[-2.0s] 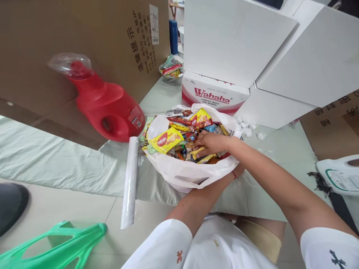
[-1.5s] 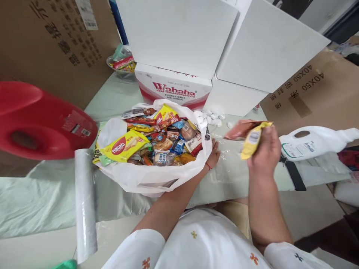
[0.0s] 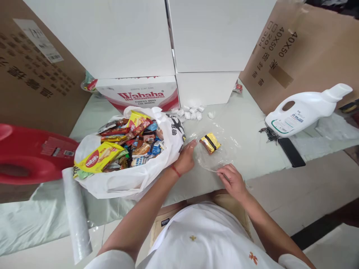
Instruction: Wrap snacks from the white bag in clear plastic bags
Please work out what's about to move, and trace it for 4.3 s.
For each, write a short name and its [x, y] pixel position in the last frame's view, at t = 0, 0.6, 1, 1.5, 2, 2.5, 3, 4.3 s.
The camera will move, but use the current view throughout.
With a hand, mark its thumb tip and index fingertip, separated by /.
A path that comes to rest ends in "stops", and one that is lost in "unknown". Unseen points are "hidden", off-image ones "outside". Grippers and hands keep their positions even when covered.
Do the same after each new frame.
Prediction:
yellow and red-brown snack packets: [210, 143] [210, 143] [210, 143] [210, 146] [212, 142] [216, 146] [217, 146] [210, 145]
clear plastic wrap bag: [216, 149] [223, 143] [220, 140] [218, 138] [215, 137] [218, 140] [218, 143] [215, 144]
left hand: [191, 158]/[198, 143] [203, 138]/[203, 140] [201, 135]/[199, 136] [197, 132]/[197, 135] [214, 151]/[220, 143] [217, 149]/[220, 145] [217, 149]/[221, 145] unknown
right hand: [219, 174]/[215, 174] [241, 152]/[240, 153] [240, 145]/[240, 145] [214, 139]/[210, 140] [215, 139]/[211, 140] [228, 147]/[229, 151] [217, 131]/[218, 127] [217, 152]/[208, 146]

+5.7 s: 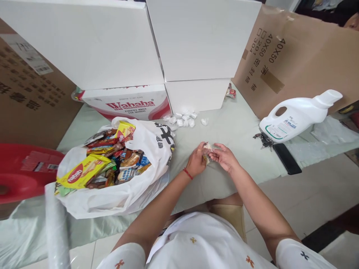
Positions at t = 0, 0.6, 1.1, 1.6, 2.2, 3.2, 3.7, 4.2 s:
yellow and red-brown snack packets: [209, 152] [208, 155] [210, 154] [211, 153] [208, 157] [235, 87] stops
clear plastic wrap bag: [209, 152] [208, 155] [210, 154] [211, 153] [208, 157] [235, 87] stops
clear plastic wrap bag: hidden hidden hidden hidden hidden hidden [185, 114] [197, 151]
left hand: [205, 158]/[207, 143] [206, 152]/[201, 140] [201, 157]/[210, 148] [207, 155]/[207, 149] [209, 160]/[209, 161] [167, 197]/[171, 202] [166, 193]/[171, 193] [179, 172]/[184, 172]
right hand: [212, 151]/[215, 144] [211, 150]/[206, 145] [210, 147]/[207, 145] [216, 160]/[208, 149] [213, 163]/[214, 171] [223, 109]/[223, 115] [185, 111]/[188, 111] [197, 153]/[201, 151]

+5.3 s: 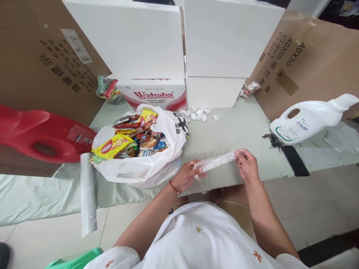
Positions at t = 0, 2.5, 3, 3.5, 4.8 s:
clear plastic wrap bag: [216, 161] [214, 162] [209, 157] hidden [200, 148]
clear plastic bowl: [109, 94] hidden [139, 121] [233, 162] [249, 97]
bunch of red, blue and green snack packets: [108, 87] hidden [147, 140] stops
right hand: [236, 151]/[236, 152] [235, 159]/[236, 158] [229, 152]/[230, 151] [264, 170]/[243, 163] [233, 142]/[231, 139]

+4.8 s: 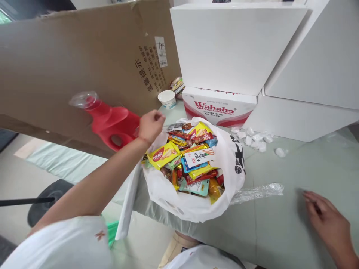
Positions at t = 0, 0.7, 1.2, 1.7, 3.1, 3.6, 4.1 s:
clear plastic wrap bag: [258, 192] [258, 192] [258, 192] [258, 192] [358, 225] [267, 198] [267, 198]
white paper cup with blue print: [167, 99] [183, 109] [252, 118] hidden [233, 213] [271, 175] outside
left hand: [163, 118]/[164, 119] [179, 105]/[179, 106] [240, 121]/[237, 118] unknown
right hand: [308, 202]/[301, 194] [305, 214]/[300, 206] [307, 215]/[301, 206] [315, 214]/[306, 206] [349, 235]/outside [290, 214]/[293, 195] outside

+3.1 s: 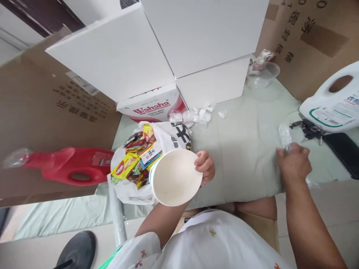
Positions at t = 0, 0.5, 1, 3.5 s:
clear plastic wrap bag: [286, 137] [212, 152] stops
white paper cup with blue print: [176, 178] [201, 137] [271, 84] hidden
left hand: [201, 146]/[198, 163] [205, 140]/[204, 142] [221, 166]/[226, 157] [80, 165]/[87, 168]
right hand: [281, 148]/[291, 142] [224, 157]/[223, 142] [270, 100]/[272, 104] [220, 167]/[219, 160]

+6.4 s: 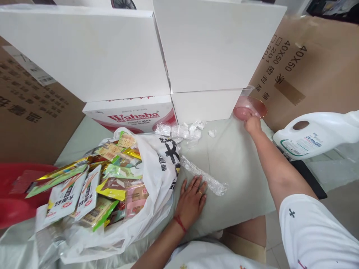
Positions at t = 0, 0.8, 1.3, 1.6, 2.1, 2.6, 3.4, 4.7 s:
clear plastic wrap bag: [204, 176] [199, 172] [201, 187] [203, 194] [205, 193] [207, 194] [203, 194] [200, 192]
left hand: [204, 195]/[208, 183] [199, 200]/[200, 200] [209, 198]/[205, 197] [209, 199]/[205, 199] [215, 207]/[209, 205] [214, 206]/[210, 207] [209, 209]/[204, 206] [205, 210]/[201, 214]

